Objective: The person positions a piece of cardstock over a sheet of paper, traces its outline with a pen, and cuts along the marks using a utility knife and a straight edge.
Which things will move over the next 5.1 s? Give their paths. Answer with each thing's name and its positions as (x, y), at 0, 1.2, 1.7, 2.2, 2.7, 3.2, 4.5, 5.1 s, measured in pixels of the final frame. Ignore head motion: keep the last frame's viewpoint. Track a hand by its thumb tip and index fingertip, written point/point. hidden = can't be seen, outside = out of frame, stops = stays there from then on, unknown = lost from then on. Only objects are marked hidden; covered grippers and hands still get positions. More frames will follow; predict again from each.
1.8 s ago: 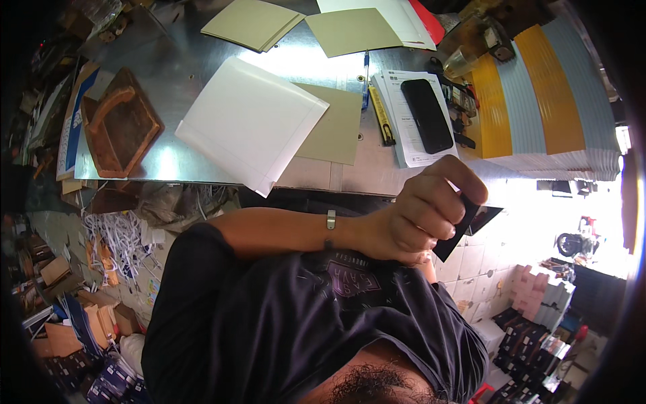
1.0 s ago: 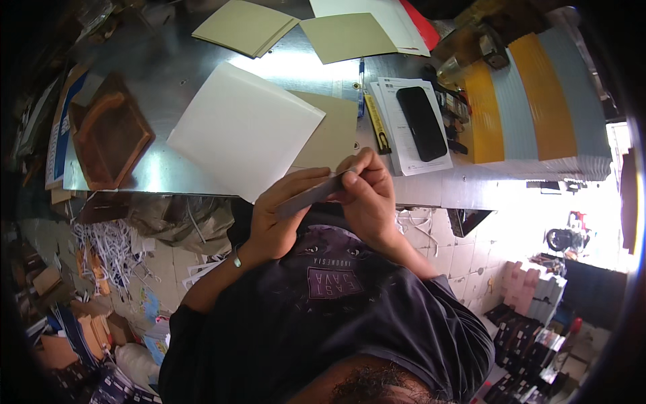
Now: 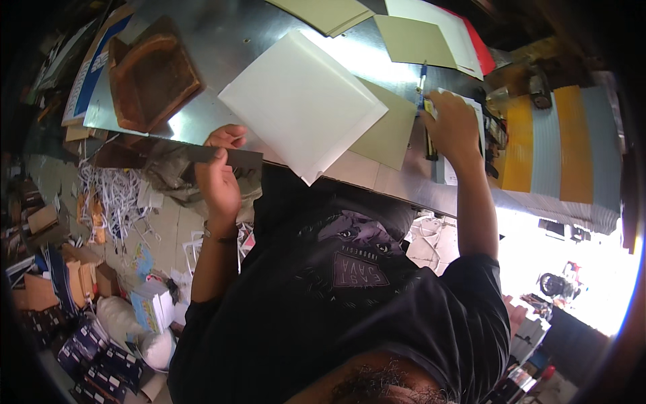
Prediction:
dark metal straight edge: (227, 157) (250, 159) (278, 155) (338, 142) (321, 145) (365, 157) (435, 152) (398, 155)
yellow utility knife: (430, 131) (443, 119) (399, 120) (399, 91) (417, 105) (398, 154) (472, 169) (445, 158)
blue pen: (421, 88) (421, 88) (421, 88) (392, 75) (411, 71) stops
white paper sheet: (302, 104) (302, 104) (302, 104) (302, 104) (302, 104) (302, 104) (338, 113) (340, 102)
left hand: (218, 153)/(233, 143) (251, 152)/(257, 159) (284, 147)/(286, 155) (346, 141)/(342, 137) (331, 146)/(330, 141) (373, 164)/(370, 146) (343, 147)/(359, 123) (344, 131)/(357, 105)
right hand: (424, 114)/(429, 101) (450, 151)/(449, 133) (392, 144)/(399, 128) (390, 109)/(392, 97) (400, 122)/(399, 116) (377, 177)/(382, 175) (443, 177)/(442, 176) (419, 171)/(416, 163)

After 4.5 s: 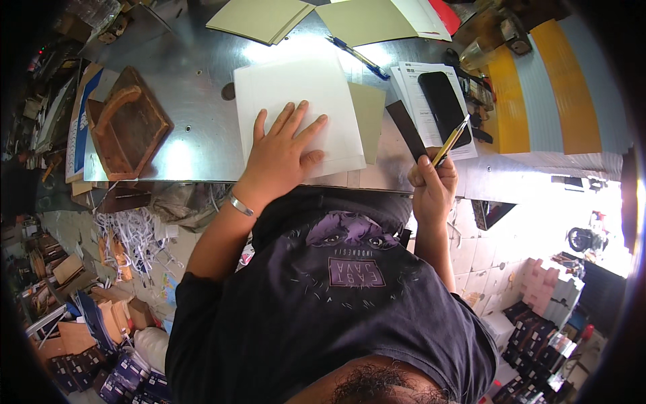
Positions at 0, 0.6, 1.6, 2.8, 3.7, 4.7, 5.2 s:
dark metal straight edge: (408, 132) (369, 145) (346, 166) (369, 112) (406, 131) (388, 76) (380, 69)
yellow utility knife: (450, 141) (416, 136) (394, 153) (418, 101) (450, 119) (425, 49) (431, 53)
white paper sheet: (298, 118) (299, 107) (307, 101) (313, 114) (316, 126) (352, 105) (333, 103)
olive green cardstock: (367, 119) (367, 119) (308, 164) (315, 181) (317, 187) (288, 140) (308, 179)
left hand: (313, 150)/(324, 121) (312, 133)/(319, 104) (280, 129)/(304, 113) (311, 179)/(309, 135) (268, 176)/(272, 158) (299, 175)/(284, 139) (299, 173)/(294, 144)
right hand: (423, 157)/(422, 156) (394, 156)/(391, 148) (373, 170)/(370, 168) (405, 116)/(400, 115) (433, 134)/(426, 132) (415, 68)/(401, 57) (407, 81)/(406, 77)

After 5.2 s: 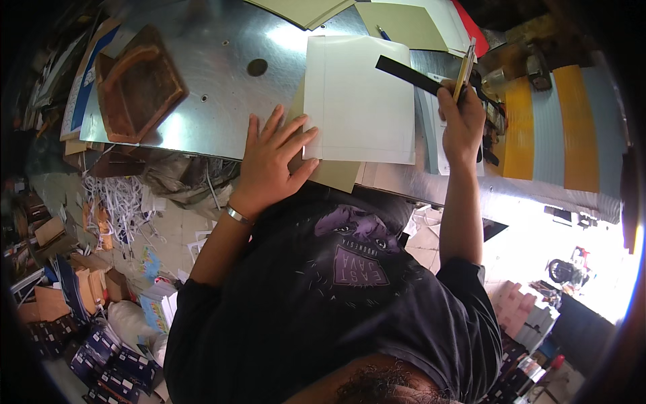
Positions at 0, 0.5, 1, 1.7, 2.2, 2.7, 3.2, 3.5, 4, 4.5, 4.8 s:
dark metal straight edge: (412, 77) (352, 155) (338, 161) (321, 161) (317, 157) stops
yellow utility knife: (463, 73) (390, 151) (357, 166) (336, 184) (330, 180) (326, 181) stops
olive green cardstock: (323, 170) (300, 164) stops
left hand: (312, 162)/(312, 133) (295, 137)/(307, 108) (299, 140)/(309, 119) (302, 136)/(309, 119) unknown
right hand: (436, 93)/(435, 89) (370, 169)/(379, 161) (354, 185)/(362, 170) (339, 196)/(348, 178) (333, 192)/(342, 174) (335, 192)/(338, 174) stops

